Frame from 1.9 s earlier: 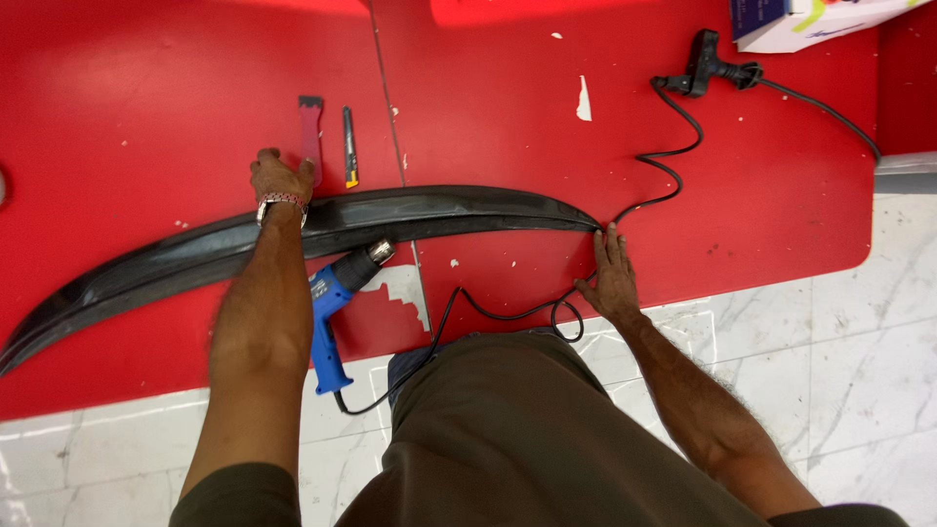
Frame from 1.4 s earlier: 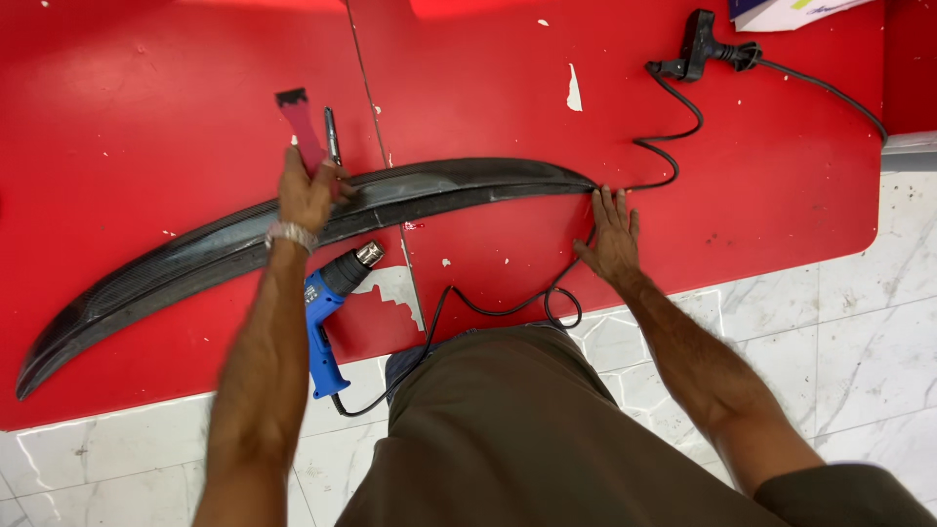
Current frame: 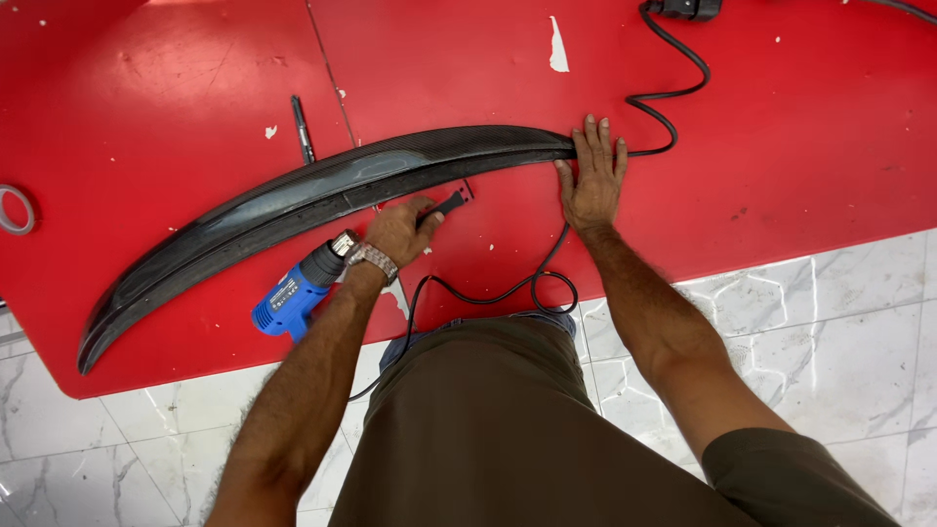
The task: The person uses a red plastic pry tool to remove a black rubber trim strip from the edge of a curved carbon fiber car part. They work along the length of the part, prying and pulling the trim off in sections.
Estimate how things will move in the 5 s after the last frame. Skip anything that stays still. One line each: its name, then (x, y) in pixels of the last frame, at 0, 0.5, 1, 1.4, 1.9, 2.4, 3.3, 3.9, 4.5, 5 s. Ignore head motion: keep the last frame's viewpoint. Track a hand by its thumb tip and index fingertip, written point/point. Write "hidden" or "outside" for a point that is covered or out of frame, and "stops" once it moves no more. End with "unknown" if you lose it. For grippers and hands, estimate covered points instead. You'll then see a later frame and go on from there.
red and black plastic pry tool: (438, 211) (432, 182) (442, 177) (433, 186) (438, 182) (433, 183) (444, 172) (449, 188) (456, 196) (459, 195)
left hand: (438, 220)/(432, 206) (436, 189)/(429, 179) (443, 185)/(440, 176) (432, 195)/(428, 184) (438, 190)/(434, 187) (435, 192)/(429, 190) (441, 173)/(427, 171) (459, 188)/(447, 185) (464, 190)/(455, 198) (472, 192)/(460, 196)

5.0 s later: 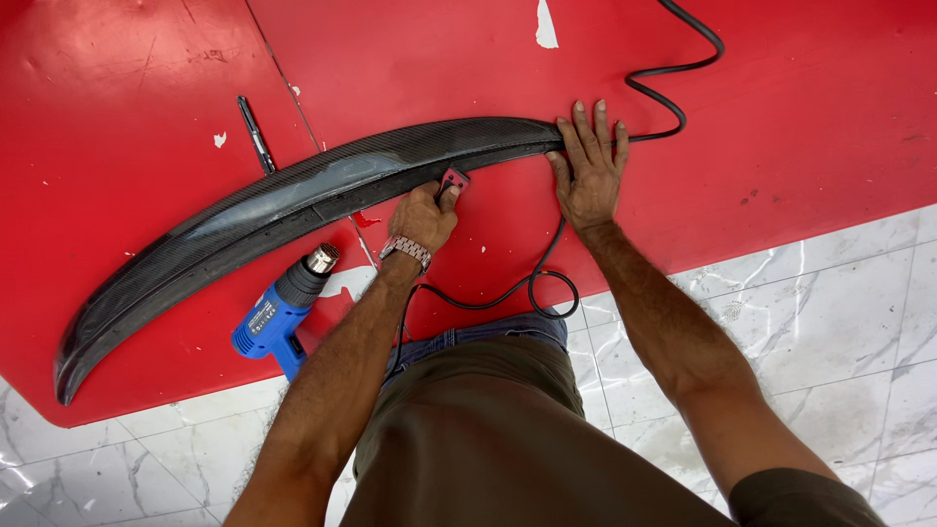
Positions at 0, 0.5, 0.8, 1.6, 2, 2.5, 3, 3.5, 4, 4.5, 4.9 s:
red and black plastic pry tool: (442, 195) (486, 201) (438, 198) (444, 168) (444, 148) (463, 160) (455, 174) (459, 171) (463, 161) (465, 156) (466, 163)
curved carbon fiber car spoiler: (275, 206) (275, 206) (273, 205) (237, 128) (225, 73) (224, 91) (263, 107) stops
left hand: (456, 192)/(443, 194) (496, 197)/(488, 200) (448, 193)/(439, 202) (454, 160)/(445, 164) (458, 145)/(449, 153) (475, 156)/(464, 153) (469, 172)/(459, 169) (469, 173)/(460, 164) (466, 167)/(466, 167) (468, 166)/(468, 165) (476, 170)/(470, 170)
right hand: (548, 149)/(559, 115) (549, 149)/(559, 116) (549, 146)/(561, 114) (547, 146)/(559, 113) (498, 154)/(524, 78) (505, 156)/(514, 88) (521, 179)/(534, 97) (543, 141)/(532, 100) (549, 135)/(532, 102) stops

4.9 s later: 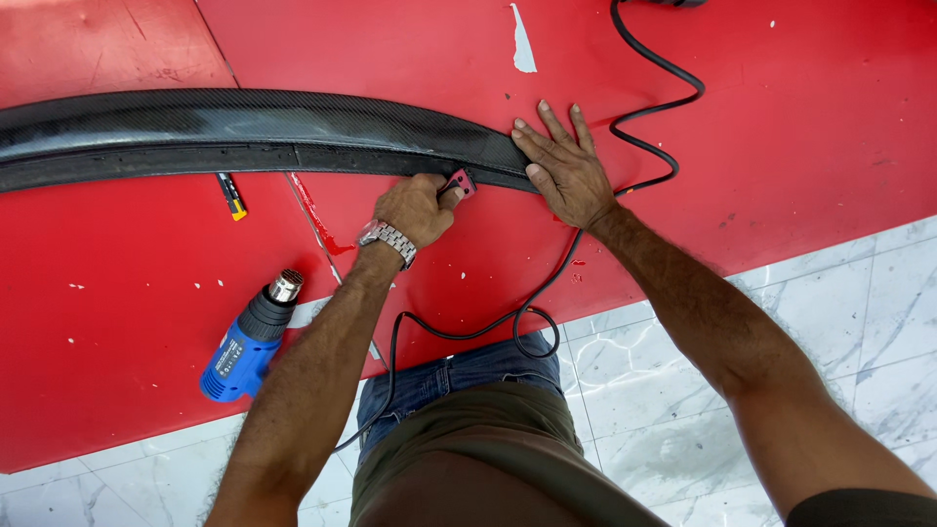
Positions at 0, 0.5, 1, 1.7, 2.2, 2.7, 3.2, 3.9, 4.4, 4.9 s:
red and black plastic pry tool: (444, 192) (445, 189) (447, 183) (450, 189) (457, 189) (450, 191) (457, 189) (449, 190) (459, 188) (498, 217)
left hand: (453, 199)/(447, 198) (452, 194)/(439, 206) (449, 197)/(440, 198) (457, 205)/(448, 206) (461, 200)/(447, 197) (456, 199)/(447, 201) (461, 198)/(448, 199) (456, 203)/(444, 203) (463, 195)/(446, 198) (511, 220)/(498, 212)

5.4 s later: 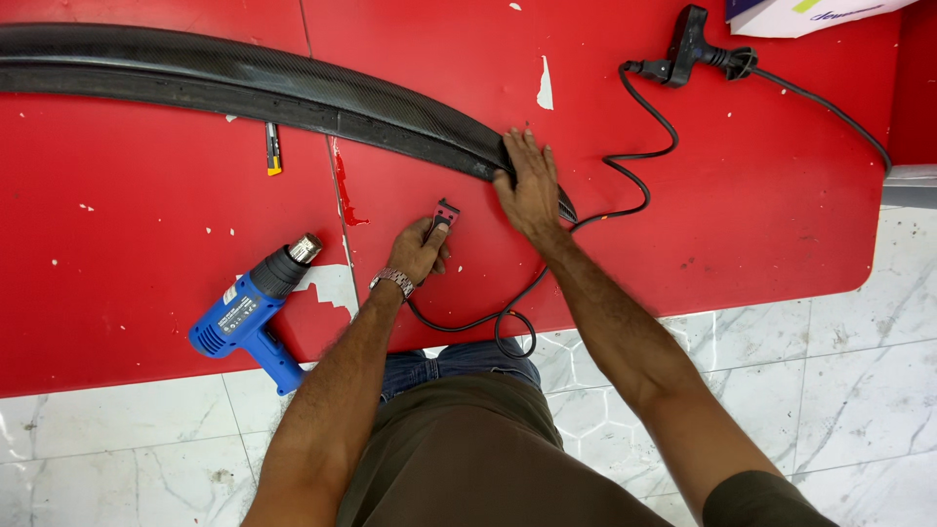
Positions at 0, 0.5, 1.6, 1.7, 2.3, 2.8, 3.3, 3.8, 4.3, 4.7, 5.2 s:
right hand: (497, 170)/(504, 133) (477, 165)/(498, 133) (482, 169)/(495, 134) (485, 170)/(495, 134) (482, 164)/(495, 133) (490, 168)/(497, 131) (476, 165)/(497, 132) (470, 164)/(497, 132) (482, 165)/(494, 130) (495, 168)/(494, 131) (481, 179)/(492, 144)

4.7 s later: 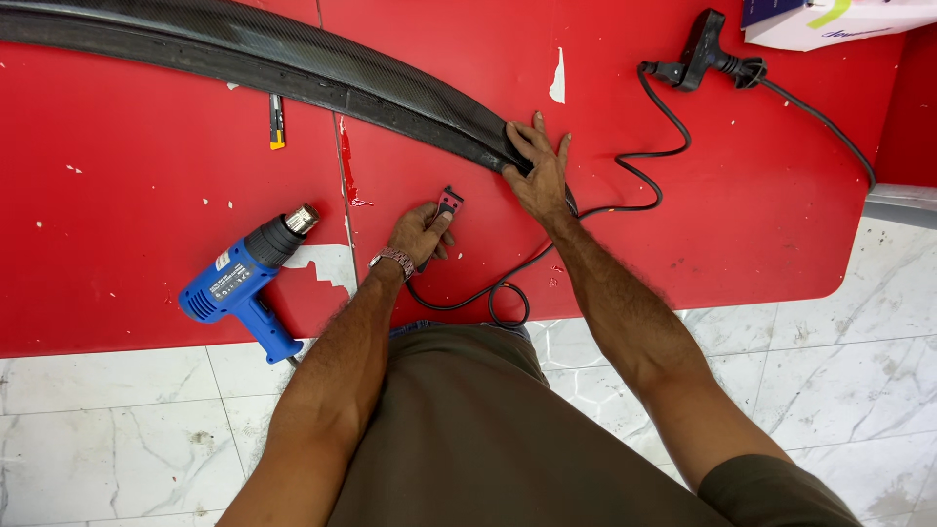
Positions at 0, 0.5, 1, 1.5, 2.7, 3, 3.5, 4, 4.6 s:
red and black plastic pry tool: (436, 217) (429, 221) (425, 222) (406, 222) (399, 232) stops
curved carbon fiber car spoiler: (293, 62) (291, 77) (281, 113) (279, 115) (285, 113) (287, 113) (296, 112) stops
left hand: (448, 215)/(452, 225) (440, 220)/(443, 231) (439, 224)/(436, 234) (415, 225)/(404, 212) (446, 180)/(445, 136) (427, 185)/(452, 126) (440, 166)/(466, 124) stops
right hand: (502, 161)/(505, 123) (489, 172)/(503, 137) (495, 184)/(495, 147) (482, 184)/(495, 146) (544, 171)/(530, 165) (550, 225)/(560, 193) (534, 211)/(555, 193) (555, 213)/(559, 191) (554, 216)/(558, 191)

